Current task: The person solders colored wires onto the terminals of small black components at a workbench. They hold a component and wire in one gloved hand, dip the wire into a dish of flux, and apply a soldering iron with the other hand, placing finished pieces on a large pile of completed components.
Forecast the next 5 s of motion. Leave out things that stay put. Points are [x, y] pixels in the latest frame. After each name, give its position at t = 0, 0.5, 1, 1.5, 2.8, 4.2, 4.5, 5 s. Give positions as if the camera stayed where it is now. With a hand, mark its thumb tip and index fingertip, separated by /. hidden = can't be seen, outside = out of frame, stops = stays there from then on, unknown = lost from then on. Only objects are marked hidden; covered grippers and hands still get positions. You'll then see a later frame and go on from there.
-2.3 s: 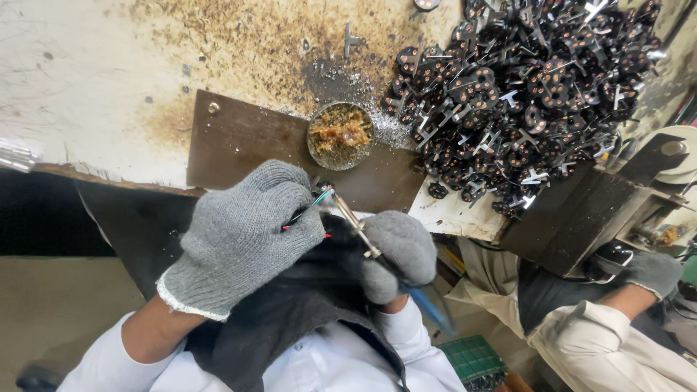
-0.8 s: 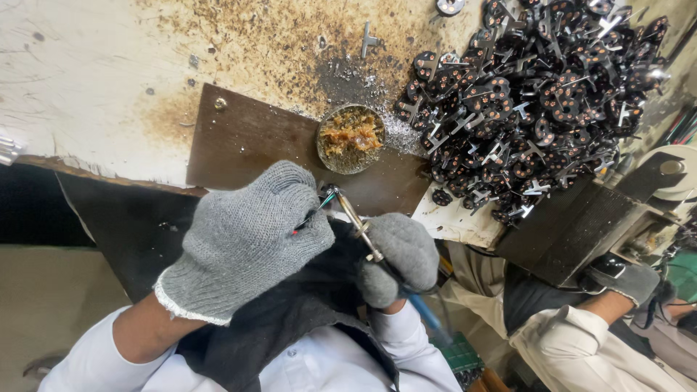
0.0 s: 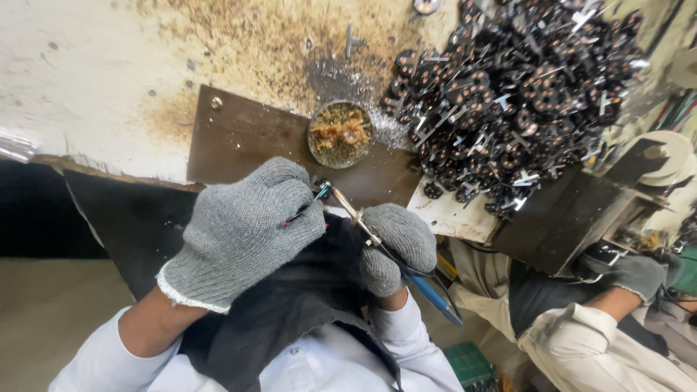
blue-handled soldering iron: [390, 255] [396, 249] [393, 250] [400, 249] [471, 261] [393, 246] [414, 226] [398, 228]
black cable with colored wires: [298, 213] [298, 213] [300, 213] [301, 212] [306, 206] [331, 246] [309, 218] [334, 217]
small round black component: [322, 188] [323, 187] [323, 188] [324, 188] [325, 186] [343, 218] [325, 190] [325, 196]
left hand: [322, 220]/[306, 201] [320, 220]/[304, 204] [322, 218]/[306, 204] [321, 218]/[307, 201] [320, 212]/[304, 201] [329, 264]/[330, 247] [323, 213]/[316, 206] [320, 231]/[313, 223]
right hand: [358, 243]/[361, 225] [354, 243]/[358, 228] [354, 239]/[359, 227] [356, 235]/[360, 227] [407, 213]/[408, 197] [346, 242]/[387, 216] [375, 204]/[403, 196] [359, 211]/[371, 212]

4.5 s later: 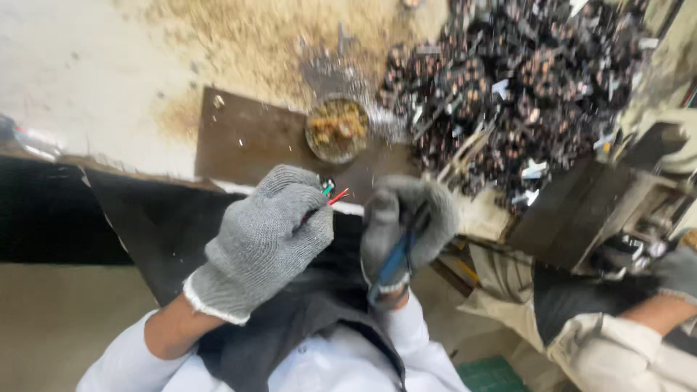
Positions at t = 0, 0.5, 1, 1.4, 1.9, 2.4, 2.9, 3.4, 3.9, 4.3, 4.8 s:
blue-handled soldering iron: [419, 221] [404, 224] [363, 221] [358, 219] [367, 219] [367, 221] [407, 247] [392, 267] [386, 256] [413, 255] [404, 266]
black cable with colored wires: [311, 213] [337, 212] [309, 201] [307, 186] [295, 201] [299, 206] [305, 207] [307, 212] [306, 206] [307, 210] [317, 201]
small round black component: [327, 185] [329, 194] [332, 200] [324, 195] [313, 188] [317, 188] [318, 185] [318, 191] stops
left hand: [326, 208]/[318, 201] [323, 227]/[316, 217] [314, 203]/[308, 194] [310, 183]/[307, 178] [310, 207]/[297, 192] [321, 213]/[302, 201] [327, 213]/[302, 204] [326, 221]/[305, 205] [326, 216]/[301, 205] [324, 214]/[304, 207] [322, 221]/[305, 208]
right hand: [379, 201]/[406, 191] [365, 209]/[376, 209] [363, 213]/[344, 188] [336, 217]/[339, 199] [326, 203]/[338, 200] [330, 206]/[339, 203] [378, 244]/[379, 231] [364, 255]/[370, 233] [356, 242]/[359, 219] [385, 238]/[388, 220] [367, 258]/[371, 237]

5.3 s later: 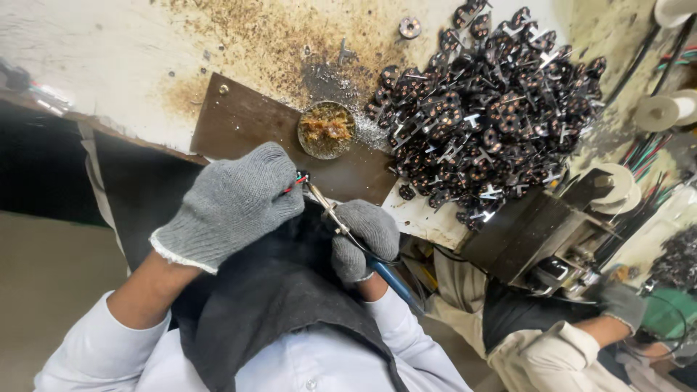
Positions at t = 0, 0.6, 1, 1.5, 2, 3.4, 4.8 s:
blue-handled soldering iron: [357, 243] [365, 240] [419, 269] [421, 251] [399, 226] [363, 227] [340, 208]
black cable with colored wires: [289, 188] [287, 189] [292, 192] [297, 187] [238, 175] [264, 184] hidden
small round black component: [302, 176] [302, 177] [307, 178] [310, 174] [259, 161] [281, 168] hidden
small round black component: hidden hidden hidden hidden [380, 192] [361, 181] hidden
left hand: [298, 197]/[283, 184] [299, 197]/[286, 183] [304, 196]/[291, 186] [309, 195]/[294, 185] [258, 181]/[235, 175] [282, 178]/[259, 179] unknown
right hand: [336, 234]/[336, 216] [335, 231]/[337, 217] [401, 265]/[406, 245] [410, 235]/[431, 226] [386, 196]/[395, 190] [352, 193]/[356, 195] [325, 182]/[337, 172]

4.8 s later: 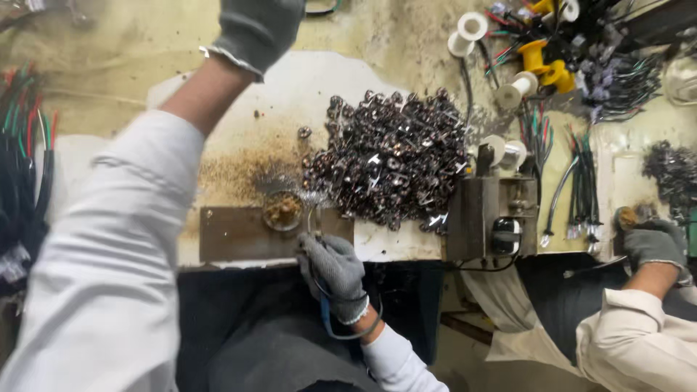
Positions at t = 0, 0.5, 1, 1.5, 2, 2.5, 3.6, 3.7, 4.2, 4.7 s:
blue-handled soldering iron: [318, 267] [372, 275] [374, 263] [351, 280] [352, 273] [356, 282] [353, 292] [368, 272] [333, 280] [320, 274]
small round black component: hidden [301, 246] [301, 246] [301, 246] [301, 246] [301, 246] [301, 246] [301, 246] [298, 254] [281, 250]
black cable with colored wires: hidden hidden [278, 275] [303, 285] [306, 293] [300, 295] [262, 270] [259, 261] [246, 269] [257, 273]
right hand: [300, 254]/[302, 241] [351, 265]/[353, 263] [346, 270]/[357, 245] [321, 289]/[344, 252] [319, 294]/[338, 253] [319, 292]/[344, 258] [330, 291]/[345, 271] [341, 270]/[364, 248] [308, 268]/[312, 260] [293, 269]/[305, 258]

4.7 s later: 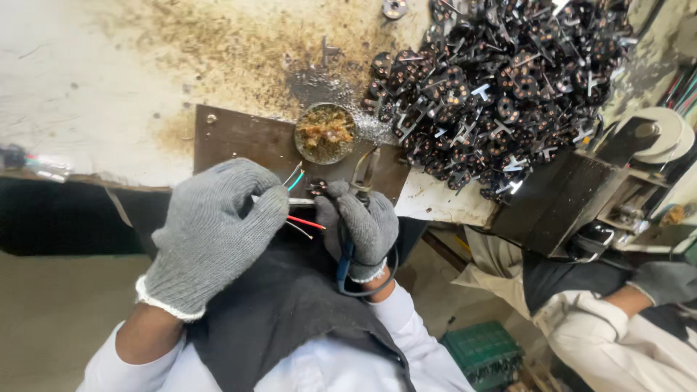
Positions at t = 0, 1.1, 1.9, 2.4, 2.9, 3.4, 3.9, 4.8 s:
blue-handled soldering iron: [354, 218] [382, 252] [388, 246] [388, 249] [387, 245] [359, 255] [416, 228] [407, 209]
black cable with colored wires: [274, 203] [304, 210] [300, 208] stops
left hand: [288, 189]/[283, 185] [310, 213]/[303, 205] [313, 214]/[298, 206] [317, 220]/[299, 207] [317, 216]/[299, 205] [316, 215]/[300, 204] [316, 213]/[300, 200] [309, 204]/[294, 199]
right hand: [318, 199]/[340, 195] [358, 250]/[359, 225] [373, 244]/[364, 229] [360, 239]/[361, 218] [354, 246]/[360, 222] [338, 236]/[339, 217] [402, 230]/[398, 212] [382, 201]/[376, 192]

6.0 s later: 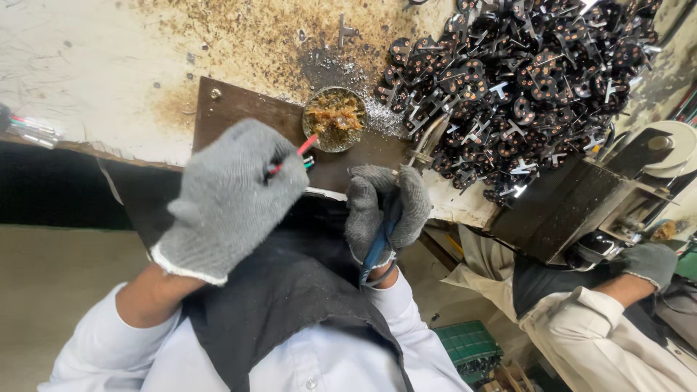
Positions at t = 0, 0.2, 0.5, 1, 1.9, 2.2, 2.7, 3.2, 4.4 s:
blue-handled soldering iron: [400, 198] [396, 200] [393, 213] [349, 205] [349, 207] [390, 237] [397, 222] [401, 224] [398, 234]
small round black component: [308, 162] [310, 171] [312, 186] [319, 180] [309, 176] stops
black cable with colored wires: [279, 167] [292, 165] [282, 197] [302, 180] [289, 198] [289, 199] stops
left hand: [296, 163]/[285, 162] [306, 157]/[282, 155] [312, 182]/[299, 180] [301, 183]/[300, 172] [307, 197]/[292, 182] [310, 198]/[295, 185] [312, 196]/[295, 187] [315, 198]/[296, 185] [315, 205]/[295, 183]
right hand: [364, 185]/[411, 175] [361, 184]/[400, 175] [347, 191]/[376, 188] [316, 197]/[336, 194] [319, 190]/[331, 188] [356, 223]/[355, 208] [369, 222]/[358, 211] [375, 220]/[374, 203] [362, 238]/[364, 220]

